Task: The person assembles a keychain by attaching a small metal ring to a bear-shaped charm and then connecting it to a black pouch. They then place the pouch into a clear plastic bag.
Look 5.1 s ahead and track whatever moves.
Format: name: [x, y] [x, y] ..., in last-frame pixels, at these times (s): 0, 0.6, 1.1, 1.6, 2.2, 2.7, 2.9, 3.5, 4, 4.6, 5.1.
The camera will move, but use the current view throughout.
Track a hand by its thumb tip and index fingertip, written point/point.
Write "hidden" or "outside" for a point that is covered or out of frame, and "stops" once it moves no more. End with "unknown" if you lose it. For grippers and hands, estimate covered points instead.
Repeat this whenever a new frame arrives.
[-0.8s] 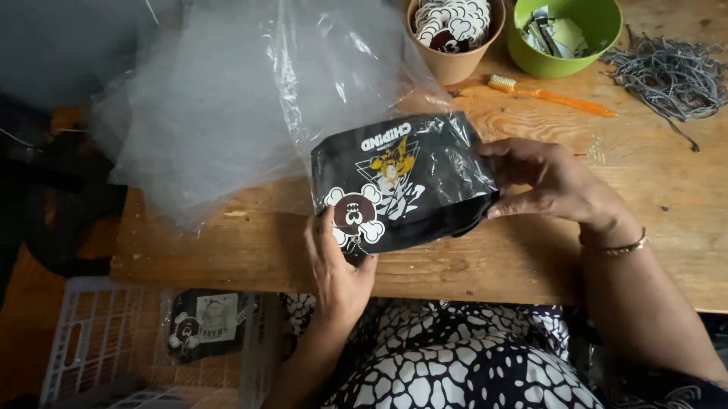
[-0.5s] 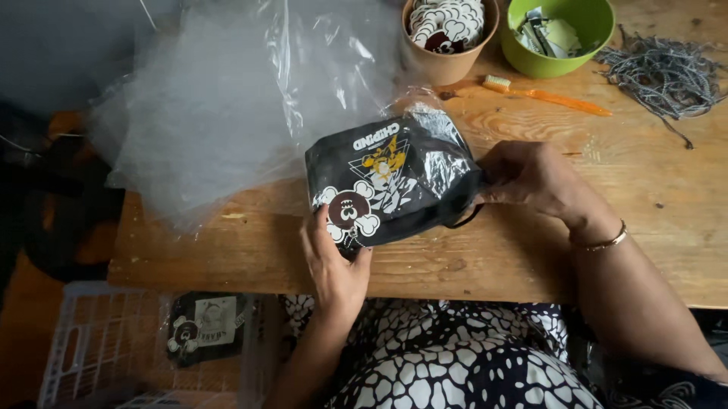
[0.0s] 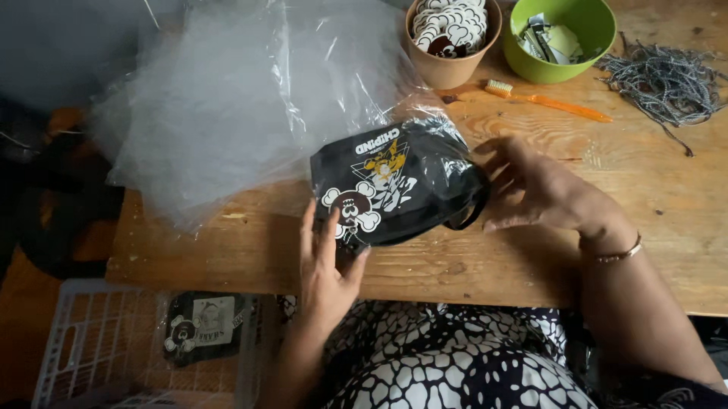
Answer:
black printed pouch with bear charm: [395, 184] [396, 180] [388, 178] [386, 166] [391, 179] [392, 173] [424, 164] [426, 161] [426, 156] stops
clear plastic bag: [370, 108] [369, 105] [368, 110] [375, 104] [376, 114] [372, 112] [392, 108] [396, 112] stops
left hand: [368, 248]/[335, 206] [380, 265]/[336, 201] [462, 206]/[461, 158] [441, 181]/[431, 170] [455, 214]/[441, 208] [425, 225]/[418, 217] [428, 243]/[406, 197] [431, 238]/[411, 200] [414, 234]/[409, 216] [393, 237]/[393, 229] [422, 230]/[410, 209]
right hand: [492, 227]/[474, 158] [488, 202]/[475, 159] [480, 181]/[477, 162] [484, 188]/[486, 173] [495, 223]/[482, 170] [477, 181]/[473, 150] [516, 149]/[510, 111] [455, 221]/[455, 224] [449, 210]/[456, 216] [446, 204]/[450, 212] [441, 207]/[448, 210]

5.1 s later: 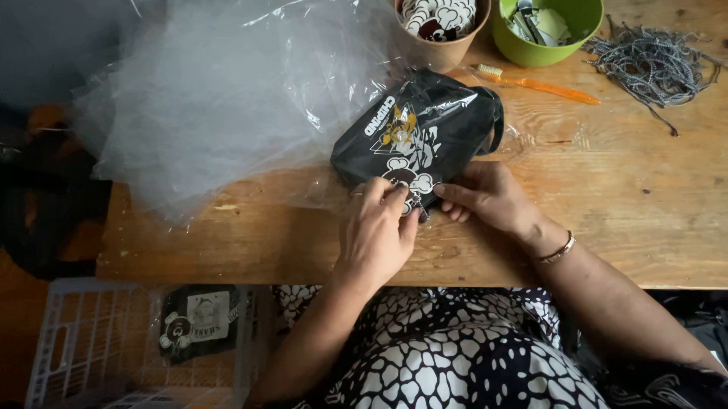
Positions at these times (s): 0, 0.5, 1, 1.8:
left hand: [417, 215]/[405, 194] [411, 202]/[408, 190] [435, 191]/[418, 171] [399, 197]/[399, 194]

